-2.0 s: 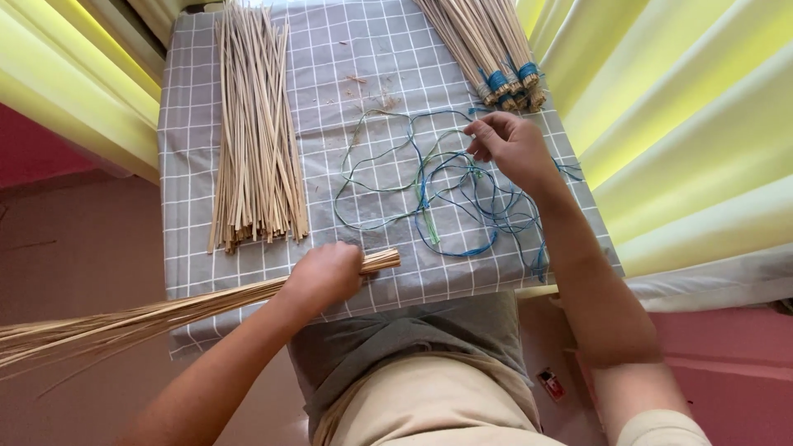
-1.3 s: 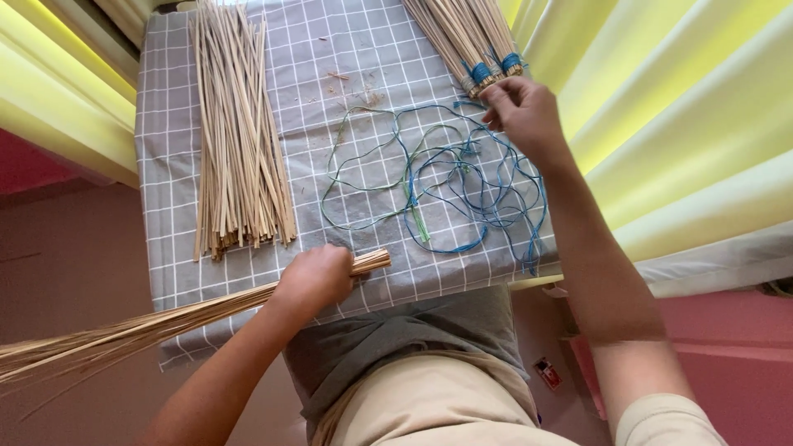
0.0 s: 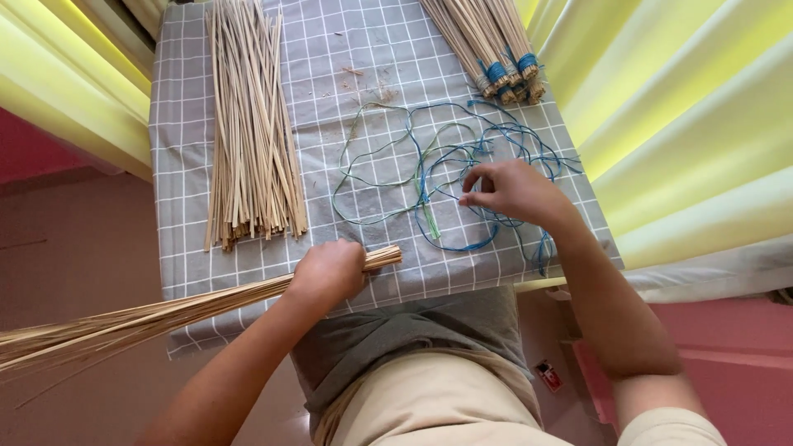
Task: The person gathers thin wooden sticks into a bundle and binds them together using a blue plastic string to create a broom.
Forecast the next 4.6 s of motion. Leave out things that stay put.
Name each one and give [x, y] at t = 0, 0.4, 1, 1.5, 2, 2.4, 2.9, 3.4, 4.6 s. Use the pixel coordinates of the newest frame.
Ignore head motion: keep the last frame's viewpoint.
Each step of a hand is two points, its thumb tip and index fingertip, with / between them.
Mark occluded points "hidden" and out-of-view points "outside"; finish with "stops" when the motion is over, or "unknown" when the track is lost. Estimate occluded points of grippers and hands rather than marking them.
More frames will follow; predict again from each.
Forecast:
bundle of thin wooden sticks: [192, 308] [191, 310] [194, 294] [232, 260] [210, 263] [215, 268] [213, 272] [221, 265] [186, 272]
blue plastic string: [468, 202] [477, 130] [483, 141] [461, 178] [501, 136] [469, 183] [407, 207] [410, 210] [417, 214]
left hand: [356, 278]/[350, 278] [351, 277]/[348, 283] [344, 226]/[332, 239] [372, 197]/[377, 190] [329, 194]/[325, 202] [338, 210]/[332, 219] [341, 217]/[337, 231] [348, 232]/[343, 232] [357, 239]/[335, 216]
right hand: [465, 198]/[465, 193] [470, 107]/[472, 104] [477, 119]/[474, 110] [462, 172]/[450, 165] [509, 133]/[497, 134] [454, 165]/[451, 123] [386, 203]/[382, 193] [403, 201]/[398, 205] [424, 205]/[420, 200]

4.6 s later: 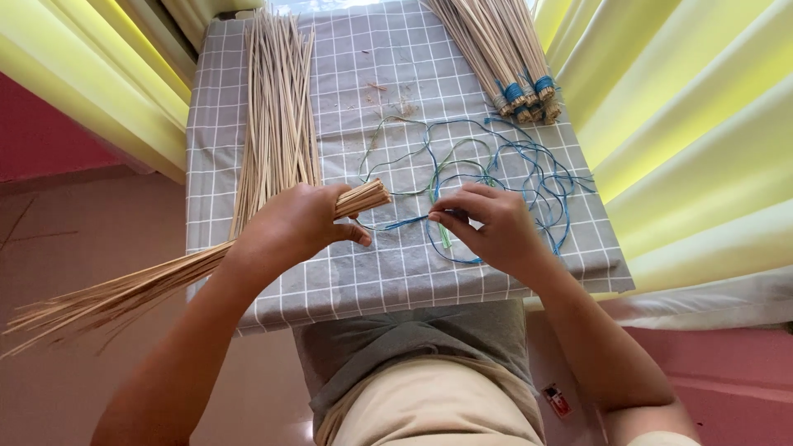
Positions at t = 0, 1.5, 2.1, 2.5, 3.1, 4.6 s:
bundle of thin wooden sticks: [213, 259] [219, 270] [228, 259] [221, 242] [234, 261] [237, 249]
blue plastic string: [428, 218] [414, 229] [414, 230] [409, 214] [424, 229] [407, 200]
left hand: [370, 240]/[351, 217] [401, 268]/[389, 264] [404, 243]/[391, 245] [383, 202]/[373, 201] [409, 247]/[400, 243] [399, 217]/[384, 219]
right hand: [435, 211]/[432, 206] [416, 207]/[416, 207] [421, 231]/[423, 227] [422, 241]/[419, 231] [421, 200]/[415, 194] [419, 223]/[415, 224]

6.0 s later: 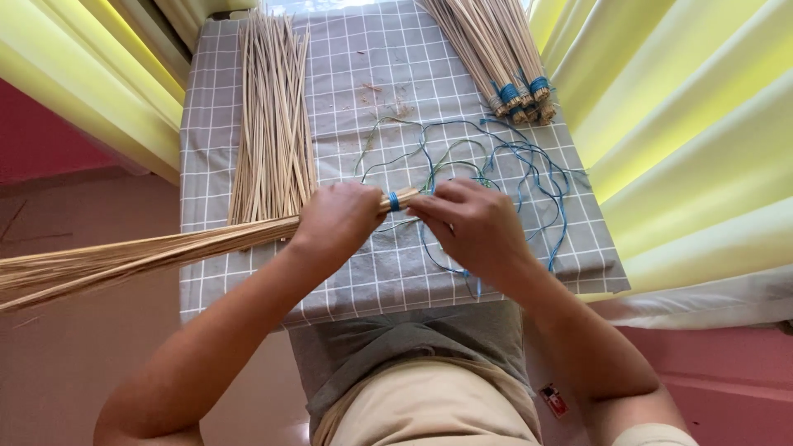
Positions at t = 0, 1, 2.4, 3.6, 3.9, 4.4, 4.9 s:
bundle of thin wooden sticks: [217, 242] [215, 254] [227, 270] [214, 245] [217, 252] [233, 266] [221, 266]
blue plastic string: [395, 202] [404, 216] [418, 229] [386, 180] [397, 207] [410, 210] [413, 231]
left hand: [376, 220]/[367, 217] [385, 233]/[375, 233] [405, 255]/[393, 253] [377, 204]/[361, 204] [380, 230]/[372, 227] [403, 242]/[381, 243] [393, 257]/[385, 254]
right hand: [416, 205]/[409, 205] [417, 212]/[411, 213] [421, 198]/[412, 199] [407, 218]/[403, 214] [419, 208]/[407, 206] [428, 205]/[423, 202] [425, 199]/[416, 199]

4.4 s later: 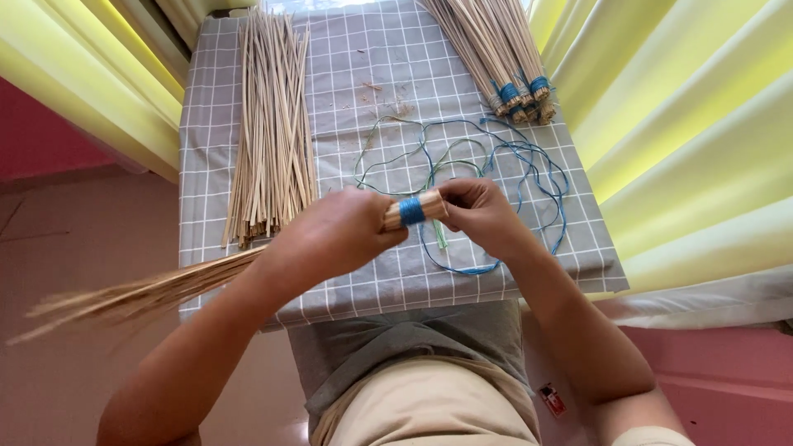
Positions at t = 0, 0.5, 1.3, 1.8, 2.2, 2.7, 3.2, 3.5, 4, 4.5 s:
bundle of thin wooden sticks: [235, 265] [223, 265] [215, 251] [233, 270] [215, 256] [236, 283] [238, 273] [244, 285] stops
blue plastic string: [411, 211] [415, 231] [392, 202] [418, 223] [388, 200] [431, 249] [398, 203] [408, 220] [412, 224] [413, 228]
left hand: [405, 243]/[383, 244] [394, 257]/[387, 255] [377, 230]/[367, 224] [406, 256]/[390, 255] [373, 222]/[361, 220] [412, 271]/[400, 264] [390, 230]/[372, 243] [406, 245]/[382, 256] [408, 250]/[389, 262] [408, 252]/[388, 263]
right hand: [430, 206]/[425, 203] [428, 200]/[418, 200] [430, 240]/[424, 233] [428, 206]/[417, 207] [429, 252]/[424, 243] [430, 213]/[419, 214] [431, 242]/[427, 237] [424, 240]/[417, 241] [419, 251]/[415, 237] [424, 247]/[424, 236]

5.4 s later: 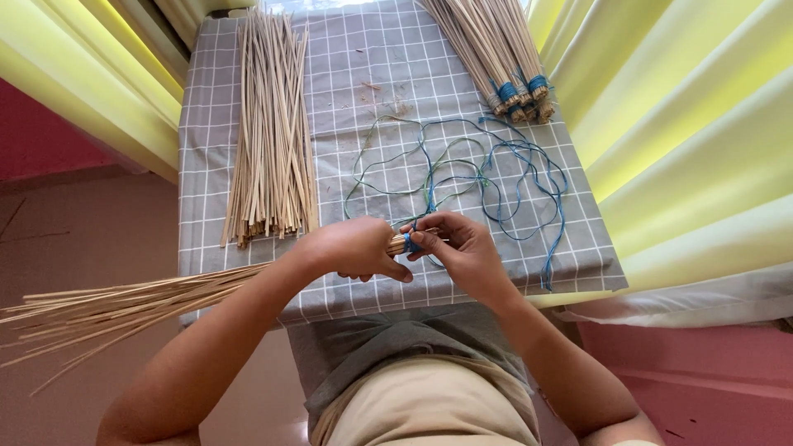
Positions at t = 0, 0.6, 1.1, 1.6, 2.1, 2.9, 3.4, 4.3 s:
bundle of thin wooden sticks: [235, 282] [250, 280] [256, 278] [270, 297] [266, 276] stops
blue plastic string: [411, 242] [423, 235] [424, 233] [431, 237] [423, 228] [427, 228] [427, 231] [427, 235]
left hand: [409, 279]/[380, 273] [399, 208]/[393, 233] [414, 234]/[417, 217] [419, 237]/[426, 232] [413, 226]/[411, 225] [424, 233]/[422, 228] [422, 233]/[423, 229] [424, 223]/[427, 218]
right hand: [416, 235]/[412, 228] [429, 223]/[426, 221] [425, 218]/[422, 217] [427, 216]/[426, 216] [423, 208]/[422, 198] [424, 208]/[420, 205] [417, 214]/[410, 207] [440, 222]/[434, 220]

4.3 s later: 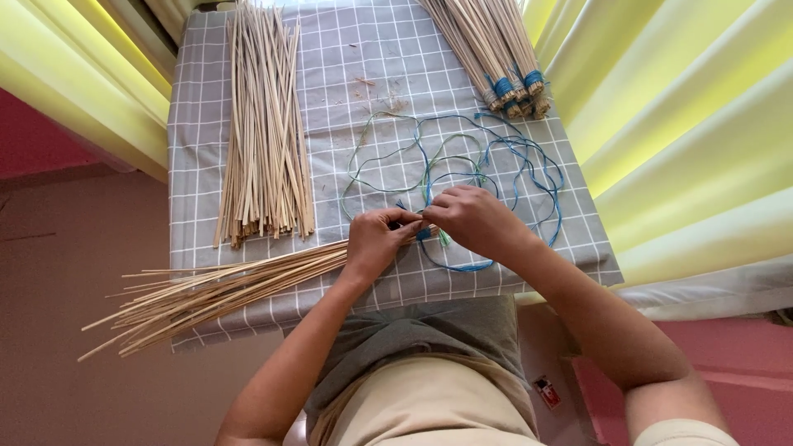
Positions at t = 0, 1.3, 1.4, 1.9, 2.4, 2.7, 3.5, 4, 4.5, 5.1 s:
right hand: [436, 219]/[430, 216] [432, 232]/[426, 224] [434, 234]/[428, 230] [441, 236]/[434, 233] [419, 223]/[416, 218] [422, 206]/[417, 202] [426, 219]/[424, 214] [423, 226]/[422, 221] stops

